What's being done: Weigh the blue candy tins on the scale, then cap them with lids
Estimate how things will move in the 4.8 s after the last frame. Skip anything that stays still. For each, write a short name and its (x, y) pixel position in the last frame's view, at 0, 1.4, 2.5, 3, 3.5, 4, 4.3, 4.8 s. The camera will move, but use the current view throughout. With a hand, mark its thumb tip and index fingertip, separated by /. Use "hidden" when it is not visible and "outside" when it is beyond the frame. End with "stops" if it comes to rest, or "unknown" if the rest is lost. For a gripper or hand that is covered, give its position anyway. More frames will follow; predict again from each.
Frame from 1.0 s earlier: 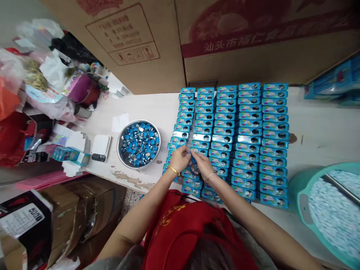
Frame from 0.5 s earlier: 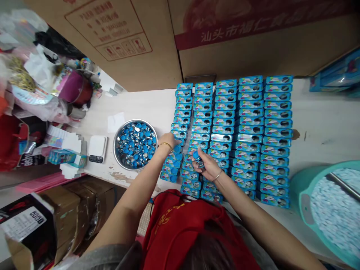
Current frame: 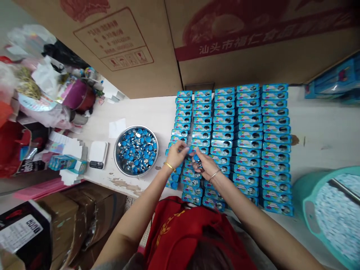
handful of blue round lids: (196, 160) (199, 154) (200, 140) (203, 138) (200, 137) (200, 134) (202, 132) (202, 131)
left hand: (188, 149)/(187, 149) (184, 133)/(177, 132) (187, 127)/(181, 127) (185, 120)/(183, 119) (186, 121)/(180, 117) (188, 117)/(188, 118) (186, 114)/(180, 112) (200, 127)/(199, 124)
right hand: (196, 148)/(194, 156) (197, 139)/(197, 147) (194, 141)/(197, 127) (203, 127)/(200, 132) (198, 126)/(200, 125) (198, 122)/(198, 126) (200, 124)/(199, 124) (203, 120)/(201, 122)

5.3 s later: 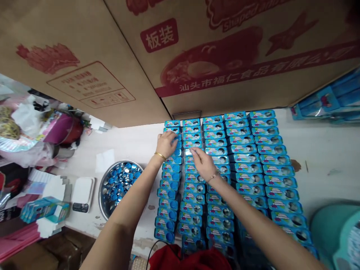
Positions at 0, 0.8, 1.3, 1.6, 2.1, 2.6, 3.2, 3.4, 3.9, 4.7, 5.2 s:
handful of blue round lids: hidden hidden hidden hidden hidden hidden hidden hidden hidden (124, 209) (147, 237)
left hand: (177, 139)/(177, 136) (177, 137)/(166, 124) (177, 137)/(178, 135) (172, 130)/(171, 129) (175, 130)/(170, 131) (178, 129)/(178, 128) (177, 126)/(171, 125) (175, 129)/(170, 130) (110, 230)/(115, 228) (117, 226)/(117, 216) (136, 243)/(140, 232)
right hand: (190, 150)/(187, 150) (179, 143)/(178, 136) (185, 133)/(182, 135) (187, 139)/(185, 139) (182, 136)/(183, 135) (181, 126)/(182, 127) (182, 133)/(180, 133) (176, 147)/(175, 145) (131, 208)/(127, 189) (117, 204)/(121, 197) (139, 231)/(143, 220)

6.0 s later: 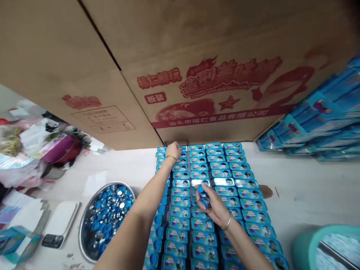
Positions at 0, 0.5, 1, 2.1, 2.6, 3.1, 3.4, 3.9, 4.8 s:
handful of blue round lids: (203, 197) (198, 174) (194, 171) (194, 181) (194, 175) (196, 178) (196, 182) (196, 184) (198, 194)
left hand: (180, 150)/(180, 149) (184, 151)/(178, 148) (189, 160)/(188, 161) (195, 173)/(196, 170) (185, 161)/(181, 161) (195, 176)/(193, 175) (184, 168)/(184, 167) (189, 170)/(185, 169) (190, 176)/(185, 175)
right hand: (202, 184)/(196, 188) (200, 162)/(194, 168) (195, 159)/(191, 166) (197, 164)/(190, 175) (184, 174)/(194, 180) (189, 180)/(195, 181) (188, 180)/(190, 181) (191, 184)/(193, 169) (191, 192)/(199, 171)

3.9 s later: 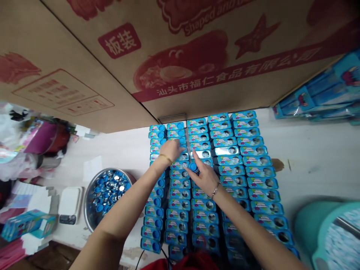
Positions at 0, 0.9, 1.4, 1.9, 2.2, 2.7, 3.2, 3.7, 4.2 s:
handful of blue round lids: (193, 167) (196, 178) (196, 184) (206, 189) (207, 193) (202, 214) (210, 220) (206, 215) (205, 224)
left hand: (186, 150)/(181, 149) (186, 157)/(181, 156) (195, 184)/(197, 180) (186, 164)/(181, 162) (189, 168)/(186, 162) (196, 207)/(197, 203) (184, 173)/(183, 173) (188, 173)/(182, 173) (190, 194)/(190, 192)
right hand: (187, 167)/(190, 150) (188, 177)/(197, 152) (189, 185)/(197, 160) (204, 182)/(203, 178) (205, 184)/(203, 180) (196, 197)/(196, 201) (205, 205)/(199, 197) (204, 203)/(203, 186) (202, 207)/(197, 198)

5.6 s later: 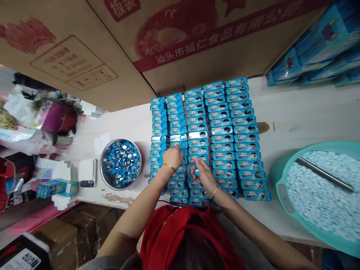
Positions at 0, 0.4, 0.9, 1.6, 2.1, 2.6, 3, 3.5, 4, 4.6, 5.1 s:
handful of blue round lids: (197, 173) (197, 172) (193, 184) hidden hidden hidden hidden hidden hidden hidden hidden
handful of blue round lids: hidden hidden hidden hidden hidden hidden hidden hidden (131, 177) (160, 201) (202, 212)
left hand: (180, 152)/(180, 151) (184, 151)/(177, 151) (187, 168)/(186, 169) (186, 162)/(180, 162) (182, 172)/(180, 172) (184, 173)/(179, 171) (125, 204)/(129, 204) (128, 210)/(132, 213) (123, 200)/(124, 193) (155, 218)/(157, 212) (177, 192)/(178, 190)
right hand: (195, 159)/(192, 162) (196, 159)/(191, 164) (191, 167)/(187, 174) (196, 171)/(196, 158) (197, 179)/(198, 165) (192, 185)/(192, 174) (127, 190)/(124, 175) (131, 177)/(128, 173) (123, 167)/(123, 171) (152, 192)/(154, 191) (197, 202)/(196, 195)

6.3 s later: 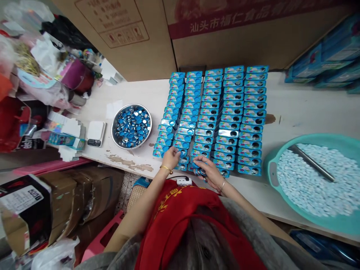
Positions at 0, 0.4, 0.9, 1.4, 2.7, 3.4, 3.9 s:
handful of blue round lids: (200, 172) (203, 168) (201, 171) (205, 173) (213, 177) (217, 175) (219, 182)
left hand: (182, 154)/(181, 155) (184, 151)/(179, 152) (196, 162)/(194, 160) (185, 159)/(184, 159) (185, 167)/(179, 169) (187, 161)/(180, 160) (190, 163)/(184, 166)
right hand: (195, 162)/(194, 159) (201, 156)/(198, 159) (198, 157)/(195, 163) (200, 162)/(197, 162) (208, 167)/(206, 167) (212, 165)/(212, 165) (215, 171)/(212, 171)

